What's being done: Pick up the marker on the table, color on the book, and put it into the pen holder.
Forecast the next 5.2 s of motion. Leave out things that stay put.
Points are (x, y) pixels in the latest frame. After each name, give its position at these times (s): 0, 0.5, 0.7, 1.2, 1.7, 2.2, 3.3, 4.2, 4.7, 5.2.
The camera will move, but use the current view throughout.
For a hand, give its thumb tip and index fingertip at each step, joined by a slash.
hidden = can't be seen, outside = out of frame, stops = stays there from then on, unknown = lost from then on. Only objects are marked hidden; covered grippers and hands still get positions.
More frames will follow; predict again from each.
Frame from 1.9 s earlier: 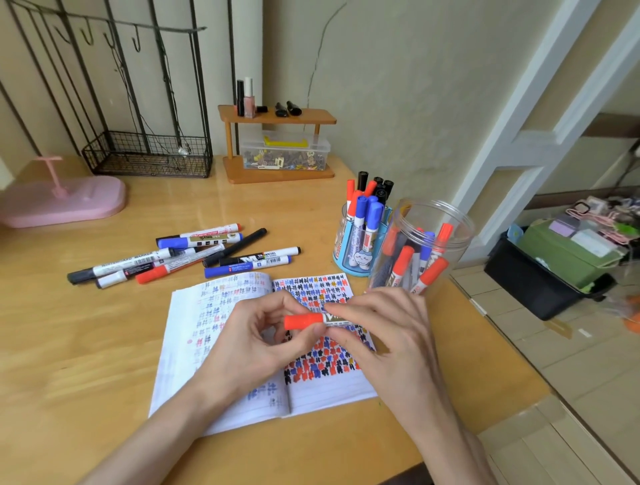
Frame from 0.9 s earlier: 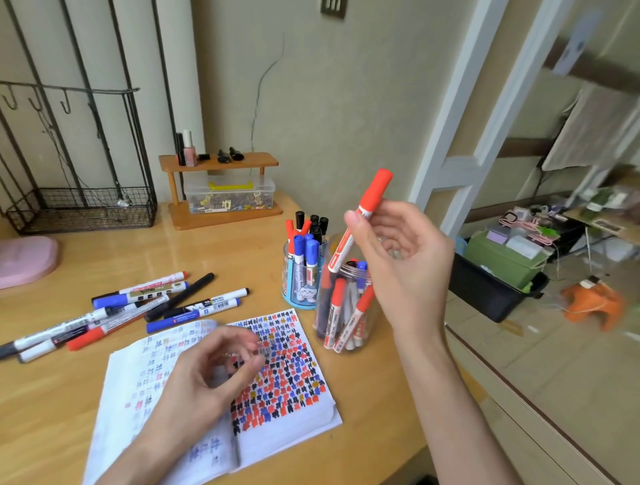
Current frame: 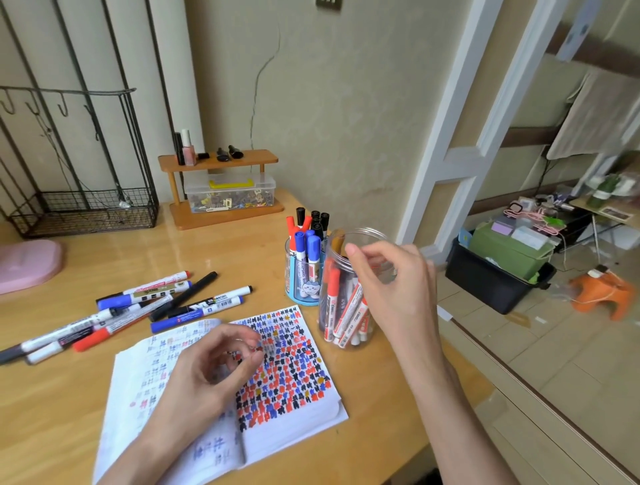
blue and white marker: (197, 314) (197, 314) (197, 314) (220, 297) (291, 332) (368, 342) (368, 349) (371, 346) (328, 363) (325, 369)
left hand: (261, 357)/(259, 335) (195, 326)/(197, 314) (162, 333)/(164, 311) (176, 315)/(182, 308) (249, 351)/(255, 364) (269, 373)/(270, 395) (274, 380)/(278, 390) (276, 396)/(281, 376) (281, 390)/(281, 380) (277, 387)/(282, 390)
right hand: (350, 247)/(356, 261) (297, 280)/(310, 270) (273, 293)/(282, 286) (240, 333)/(244, 321) (270, 333)/(267, 355) (337, 354)/(331, 354) (340, 368)/(341, 373) (339, 359)/(339, 360) (302, 375)/(299, 366) (296, 385)/(294, 369)

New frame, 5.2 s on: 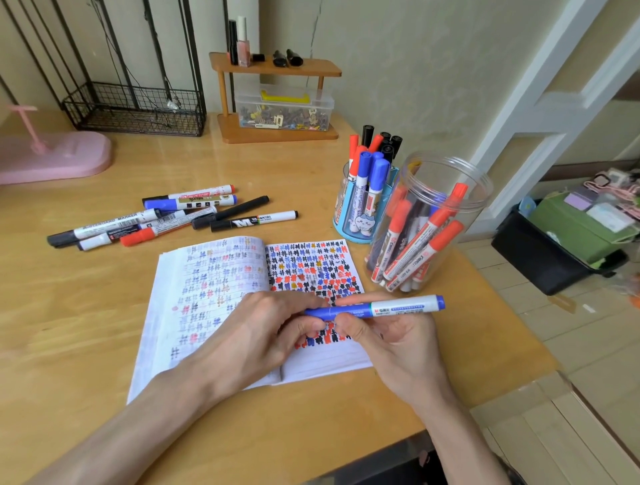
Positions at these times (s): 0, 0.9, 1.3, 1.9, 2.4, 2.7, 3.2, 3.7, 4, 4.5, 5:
blue and white marker: (375, 309) (576, 365) (628, 427) hidden hidden hidden hidden hidden hidden hidden hidden
black and white marker: (254, 220) (254, 220) (254, 220) (254, 220) (254, 220) (254, 220) (257, 223) (312, 237) (342, 255) (437, 288) (427, 289)
left hand: (320, 316)/(324, 321) (458, 344)/(477, 343) (512, 381)/(533, 373) (503, 358)/(524, 348) (294, 242)/(305, 235) (222, 232)/(222, 219) (220, 229)/(217, 221) (263, 244)/(264, 234) (293, 278)/(286, 290) (293, 294)/(310, 302) (313, 308)/(313, 296)
right hand: (343, 319)/(341, 302) (599, 348)/(577, 341) (629, 407)/(628, 414) (556, 378)/(565, 375) (362, 273)/(364, 270) (299, 248)/(301, 246) (291, 258)/(291, 255) (286, 239)/(288, 238) (318, 255)/(312, 273) (407, 286)/(396, 289) (389, 290)/(390, 296)

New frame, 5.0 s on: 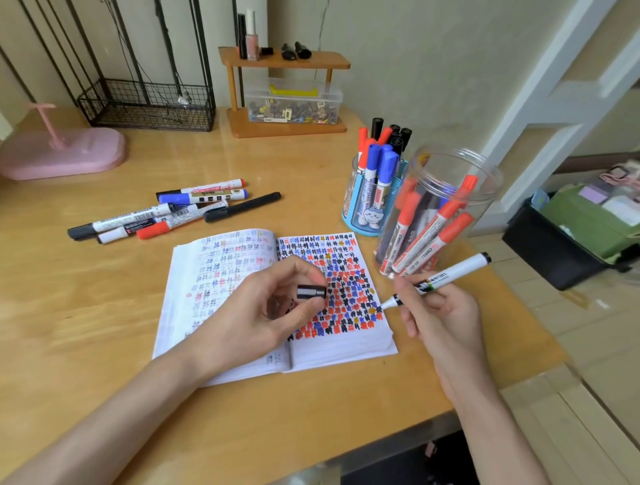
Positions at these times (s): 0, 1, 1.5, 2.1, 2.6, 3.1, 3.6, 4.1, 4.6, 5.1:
black and white marker: (436, 281) (430, 290) (428, 290) (430, 289) (387, 283) (374, 285) (366, 284) (365, 304) (533, 342) (579, 454)
left hand: (323, 298)/(323, 287) (314, 293)/(309, 282) (313, 292)/(308, 281) (315, 294)/(310, 282) (315, 296)/(308, 284) (309, 292)/(320, 281) (313, 293)/(316, 279) (340, 297)/(337, 280) (499, 362)/(478, 343) (546, 388)/(525, 374)
right hand: (398, 282)/(398, 288) (393, 301)/(396, 304) (390, 303)/(395, 307) (391, 301)/(395, 304) (356, 289)/(357, 278) (342, 288)/(340, 278) (403, 284)/(399, 278) (353, 313)/(359, 295) (526, 349)/(538, 336) (606, 430)/(636, 416)

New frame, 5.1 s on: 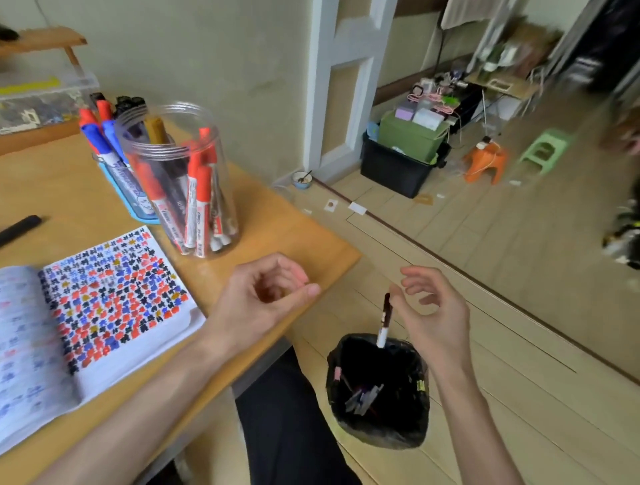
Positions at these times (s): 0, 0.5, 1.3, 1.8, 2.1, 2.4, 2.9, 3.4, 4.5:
red whiteboard marker: outside outside outside outside outside (28, 276) (97, 282) (115, 290) (205, 250)
left hand: (317, 289)/(307, 285) (156, 259)/(146, 254) outside outside outside outside (21, 329)/(54, 335) (67, 337)/(83, 331) (60, 331)/(79, 338)
right hand: (388, 294)/(399, 274) (225, 264)/(222, 248) (12, 314)/outside (18, 317)/(1, 305) (15, 316)/(4, 303) outside (44, 289)/(45, 304) (58, 297)/(68, 316) (167, 251)/(174, 273)

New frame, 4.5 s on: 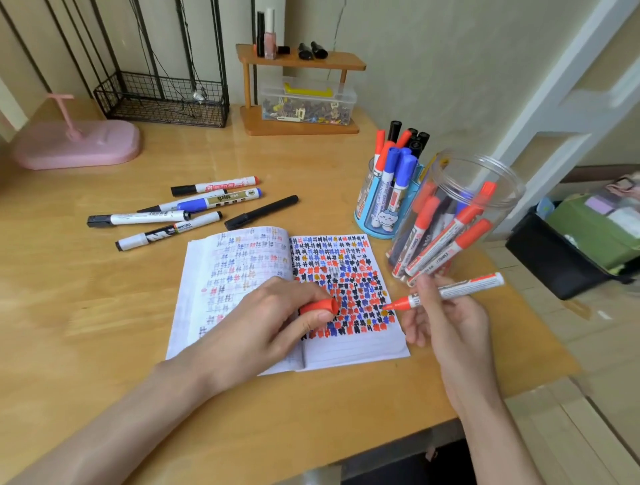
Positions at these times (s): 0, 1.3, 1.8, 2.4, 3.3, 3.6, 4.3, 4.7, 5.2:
red whiteboard marker: (445, 293) (448, 302) (449, 301) (381, 303) (406, 298) (496, 328) outside outside hidden
left hand: (332, 310)/(327, 317) (335, 314)/(332, 310) (329, 307)/(343, 282) (330, 310)/(336, 296) (337, 322)/(338, 296) (398, 326)/(390, 320) (536, 377)/(521, 370) (581, 401)/(568, 391) (416, 269)/(403, 269)
right hand: (422, 282)/(408, 299) (407, 304)/(414, 310) (408, 301)/(413, 308) (381, 295)/(360, 293) (437, 286)/(417, 291) (518, 302)/(492, 303) outside outside (431, 306)/(432, 294)

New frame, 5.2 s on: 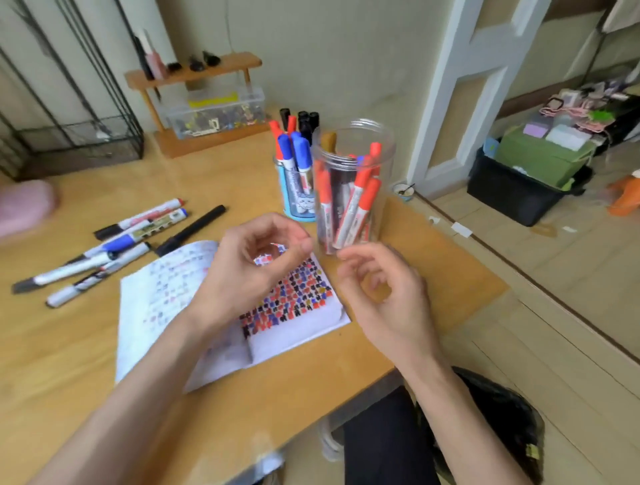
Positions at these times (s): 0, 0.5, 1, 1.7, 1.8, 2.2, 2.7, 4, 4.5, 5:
all-black marker: (190, 230) (190, 230) (197, 217) (352, 233) (362, 236) (382, 261) (374, 265) (373, 265) (354, 263) (315, 271)
left hand: (316, 242)/(307, 246) (173, 251)/(167, 240) (157, 245)/(154, 239) (222, 272)/(236, 277) (222, 271)/(238, 269) (246, 285)/(258, 275) (253, 291)/(256, 277) (256, 292)/(260, 279) (255, 294)/(258, 285) (250, 292)/(257, 287)
right hand: (345, 271)/(341, 260) (244, 264)/(240, 249) (243, 266)/(240, 254) (314, 231)/(307, 246) (329, 233)/(322, 252) (338, 262)/(337, 275) (334, 272)/(340, 288) (331, 275)/(339, 288) (306, 276)/(311, 270) (284, 279)/(282, 282)

